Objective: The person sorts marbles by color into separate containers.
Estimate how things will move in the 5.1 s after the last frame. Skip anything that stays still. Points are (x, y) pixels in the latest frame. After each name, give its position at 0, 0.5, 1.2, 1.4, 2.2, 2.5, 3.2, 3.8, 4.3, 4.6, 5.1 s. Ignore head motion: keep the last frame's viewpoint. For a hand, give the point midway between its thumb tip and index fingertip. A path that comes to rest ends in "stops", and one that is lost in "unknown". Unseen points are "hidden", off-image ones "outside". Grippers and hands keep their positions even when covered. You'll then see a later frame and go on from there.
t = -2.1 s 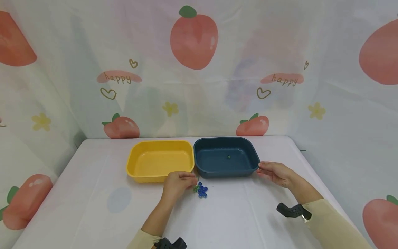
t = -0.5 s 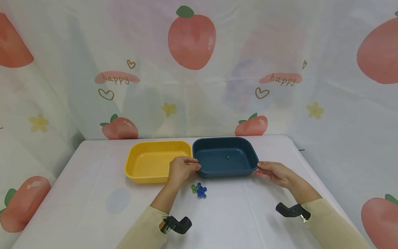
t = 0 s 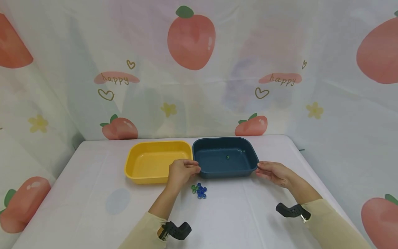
green glass marble: (194, 191) (194, 191) (194, 191) (194, 191) (194, 191) (195, 191) (195, 191) (194, 191) (193, 191) (196, 188) (198, 184)
left hand: (206, 166) (204, 170) (199, 181) (198, 184) (200, 188) (202, 189) (201, 190) (200, 189) (200, 188) (201, 185) (204, 180)

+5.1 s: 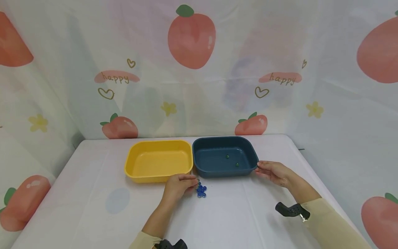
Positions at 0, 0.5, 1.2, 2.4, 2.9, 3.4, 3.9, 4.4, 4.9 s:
green glass marble: (198, 183) (198, 174) (198, 165) (225, 155) hidden hidden hidden hidden hidden
left hand: (204, 179) (204, 170) (205, 160) (205, 165) (204, 172) (198, 181) (197, 183) (201, 184) (201, 185)

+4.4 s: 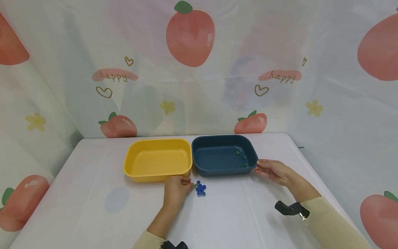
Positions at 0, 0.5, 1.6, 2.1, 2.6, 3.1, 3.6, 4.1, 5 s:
green glass marble: (193, 185) (193, 185) (197, 183) (198, 178) (200, 169) (200, 163) (209, 165) hidden hidden
left hand: (200, 183) (200, 184) (204, 181) (206, 175) (205, 166) (205, 160) (205, 161) (205, 164) (202, 181)

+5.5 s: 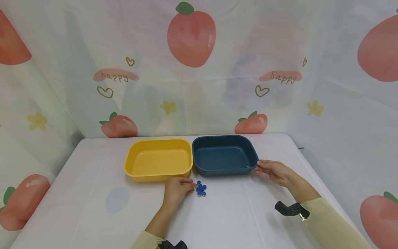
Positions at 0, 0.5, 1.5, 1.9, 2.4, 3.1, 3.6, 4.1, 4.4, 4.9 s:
green glass marble: (196, 186) (197, 186) (197, 186) (197, 186) (201, 183) (199, 170) (199, 164) (200, 165) (212, 146) hidden
left hand: (202, 183) (204, 184) (204, 184) (203, 183) (207, 180) (204, 166) (204, 161) (206, 161) (205, 161) (200, 159)

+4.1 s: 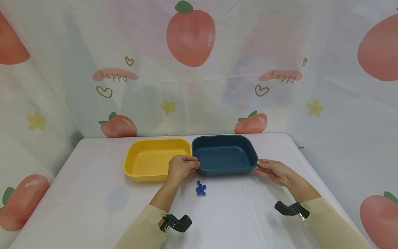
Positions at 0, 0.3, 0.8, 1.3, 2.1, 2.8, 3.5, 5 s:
green glass marble: (200, 165) (212, 146) hidden hidden hidden hidden hidden hidden
left hand: (206, 161) (205, 161) (200, 159) (183, 156) (160, 155) (140, 155) (128, 160) (134, 159)

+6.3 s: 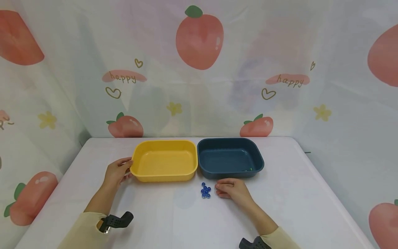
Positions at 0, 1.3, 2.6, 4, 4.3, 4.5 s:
blue glass marble: (209, 189) (209, 189) (209, 188) (187, 172) stops
right hand: (224, 183) (217, 186) (217, 185) (196, 169) stops

